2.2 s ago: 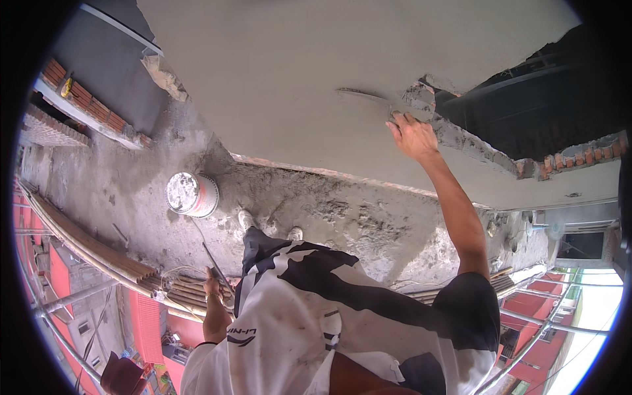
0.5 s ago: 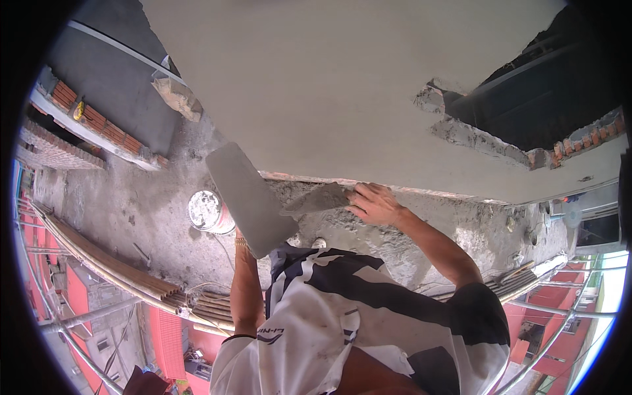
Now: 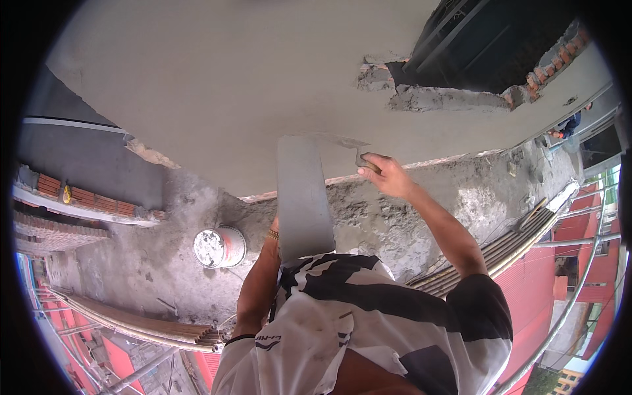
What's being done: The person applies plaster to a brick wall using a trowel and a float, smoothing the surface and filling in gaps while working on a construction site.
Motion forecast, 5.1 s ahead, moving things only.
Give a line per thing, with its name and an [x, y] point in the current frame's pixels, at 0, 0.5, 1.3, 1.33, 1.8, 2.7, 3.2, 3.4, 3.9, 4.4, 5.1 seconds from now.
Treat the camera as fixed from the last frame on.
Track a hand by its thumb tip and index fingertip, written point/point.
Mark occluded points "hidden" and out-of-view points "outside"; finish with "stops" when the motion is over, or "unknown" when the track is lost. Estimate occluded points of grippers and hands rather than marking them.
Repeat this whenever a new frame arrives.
pointed steel trowel: [346, 145] [370, 177] [369, 89] [371, 85] [394, 158] [408, 219] [418, 259] [424, 270] [411, 256] [406, 253] [401, 280]
rectangular plastering float: [304, 197] [303, 178] [254, 234] [255, 231] [271, 157] [326, 49] [259, 155] [277, 147] [337, 81] [261, 99] [300, 145]
left hand: [288, 186]/[306, 185] [306, 174]/[318, 177] [237, 233]/[251, 227] [237, 229]/[252, 223] [263, 158]/[270, 163] [340, 42]/[336, 59] [248, 154]/[254, 157] [268, 146]/[272, 150] [333, 76]/[341, 86] [257, 95]/[255, 111] [293, 147]/[302, 147]
right hand: [360, 170]/[364, 163] [386, 191]/[388, 179] [402, 103]/[402, 92] [404, 100]/[405, 89] [402, 180]/[403, 187] [412, 230]/[407, 240] [414, 275]/[417, 274] [421, 285]/[421, 284] [408, 270]/[412, 273] [407, 264]/[409, 268] [402, 289]/[399, 299]

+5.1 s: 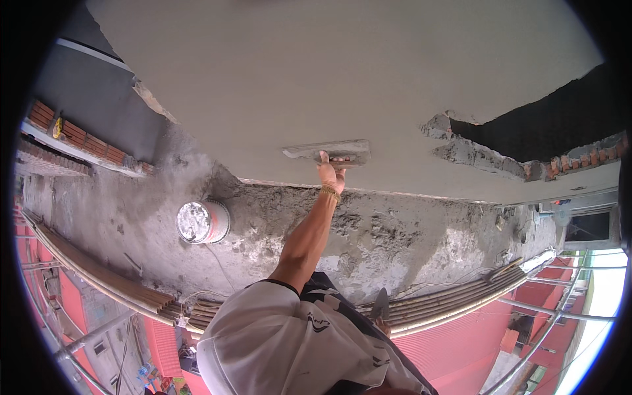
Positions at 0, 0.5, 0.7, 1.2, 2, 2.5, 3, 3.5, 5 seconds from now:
pointed steel trowel: [381, 306] [387, 289] [387, 284] [383, 269] [371, 257] [361, 235] [368, 252] [348, 248] [377, 300]
rectangular plastering float: [329, 153] [349, 105] [287, 41] [222, 118] hidden hidden hidden hidden [292, 143]
left hand: [321, 152]/[330, 155] [350, 102]/[351, 114] [305, 31]/[292, 56] [214, 117]/[215, 127] unknown
right hand: [380, 315]/[375, 323] [384, 297]/[381, 303] [379, 297]/[384, 298] [380, 281]/[381, 286] [374, 235]/[375, 240] [369, 224]/[370, 229] [372, 242]/[371, 247] [345, 253]/[343, 259] [370, 310]/[363, 316]

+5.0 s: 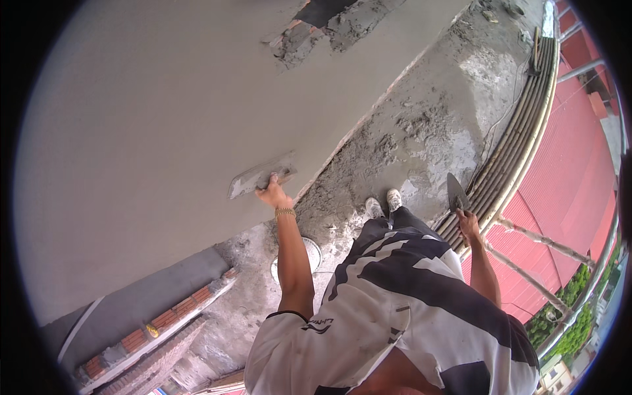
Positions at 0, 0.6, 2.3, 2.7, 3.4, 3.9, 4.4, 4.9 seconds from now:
pointed steel trowel: [456, 195] [486, 231] [510, 19] outside outside [507, 29] [501, 13] [495, 16]
rectangular plastering float: [263, 175] outside [479, 19] [491, 106] [527, 131] [466, 24] outside outside
left hand: [271, 174]/[262, 177] [371, 0]/outside [479, 20]/[482, 22] [486, 97]/[489, 115] [526, 135]/[519, 135] [470, 31]/[469, 29] outside outside
right hand: [458, 210]/[458, 218] [482, 240]/[475, 246] [528, 27]/[521, 20] outside outside [514, 23]/[511, 19] [506, 8]/[504, 4] [504, 15]/[499, 10]

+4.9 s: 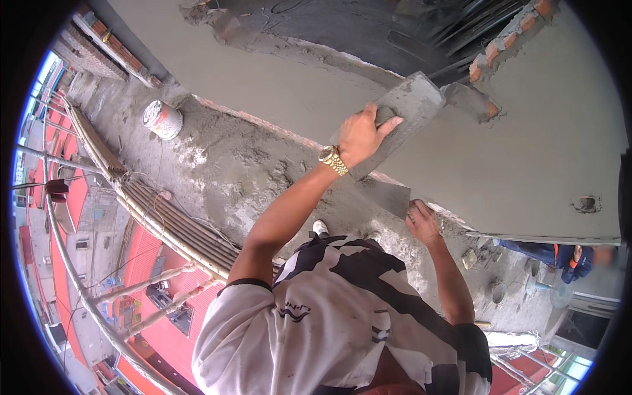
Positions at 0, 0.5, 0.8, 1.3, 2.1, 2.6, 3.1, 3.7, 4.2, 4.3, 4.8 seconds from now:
pointed steel trowel: [390, 198] [387, 184] [404, 154] [418, 125] [404, 268] [392, 225] [383, 195] [376, 177] [373, 144] [378, 141] [408, 154]
rectangular plastering float: [388, 123] [361, 159] [301, 194] [275, 235] [352, 232] [363, 294] [331, 215] [330, 179] [347, 172] [346, 164] [371, 127]
left hand: [399, 123]/[372, 115] [362, 139]/[354, 151] [301, 182]/[290, 192] [265, 223]/[269, 236] [337, 227]/[349, 231] [359, 287]/[369, 291] [322, 211]/[329, 209] [321, 177]/[328, 173] [340, 167]/[343, 170] [345, 164]/[344, 165] [368, 136]/[361, 131]
right hand: [406, 216]/[407, 205] [404, 207]/[406, 194] [416, 181]/[421, 171] [426, 149]/[428, 148] [413, 288]/[416, 279] [410, 312]/[413, 312] [386, 201]/[389, 201] [380, 188]/[383, 183] [376, 164]/[382, 156] [380, 160]/[386, 151] [394, 172]/[399, 165]

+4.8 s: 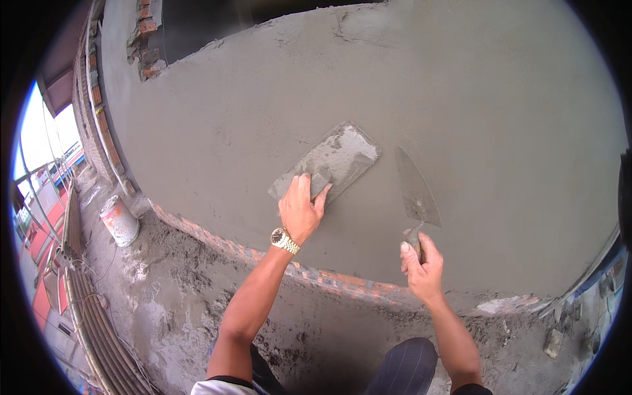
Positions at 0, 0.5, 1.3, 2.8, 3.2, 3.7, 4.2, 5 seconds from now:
pointed steel trowel: [418, 193] [368, 242] [320, 284] [307, 299] [310, 295] [312, 302] [303, 312] [309, 314]
rectangular plastering float: [326, 166] [281, 46] [261, 105] [248, 123] [362, 134] [285, 190] [261, 190] [247, 200]
left hand: [327, 189]/[309, 178] [278, 28]/[248, 41] [254, 101]/[233, 111] [255, 124]/[234, 132] [367, 147]/[358, 133] [283, 186]/[273, 199] [268, 190]/[253, 197] [241, 191]/[237, 202]
right hand: [403, 245]/[408, 234] [380, 286]/[383, 274] [344, 314]/[346, 298] [324, 315]/[329, 306] [321, 310]/[326, 299] [332, 318]/[336, 307] [327, 328]/[331, 320] [334, 328]/[336, 318]

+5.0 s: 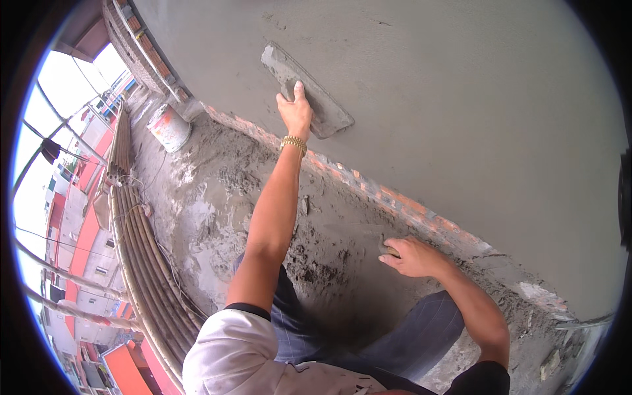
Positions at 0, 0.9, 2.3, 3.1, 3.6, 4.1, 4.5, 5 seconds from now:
pointed steel trowel: [360, 235] [366, 243] [422, 289] [351, 268] [407, 276] [397, 264] [390, 252] [394, 264]
rectangular plastering float: [306, 90] [353, 149] [457, 194] [327, 255] [356, 268] stops
small mortar-covered fragment: [305, 204] [305, 204] [305, 204] [305, 204] [305, 202] [270, 228] [197, 219] [232, 219]
left hand: [301, 82]/[295, 94] [346, 139]/[343, 149] [448, 211]/[430, 200] [321, 241]/[319, 252] [311, 209]/[300, 200] [265, 236]/[269, 229] [186, 221]/[186, 208] [241, 226]/[241, 211]
right hand: [383, 259]/[388, 246] [388, 268]/[398, 263] [421, 298]/[430, 303] [363, 286]/[366, 278] [411, 300]/[414, 291] [403, 289]/[408, 280] [396, 275]/[403, 269] [398, 287]/[407, 280]

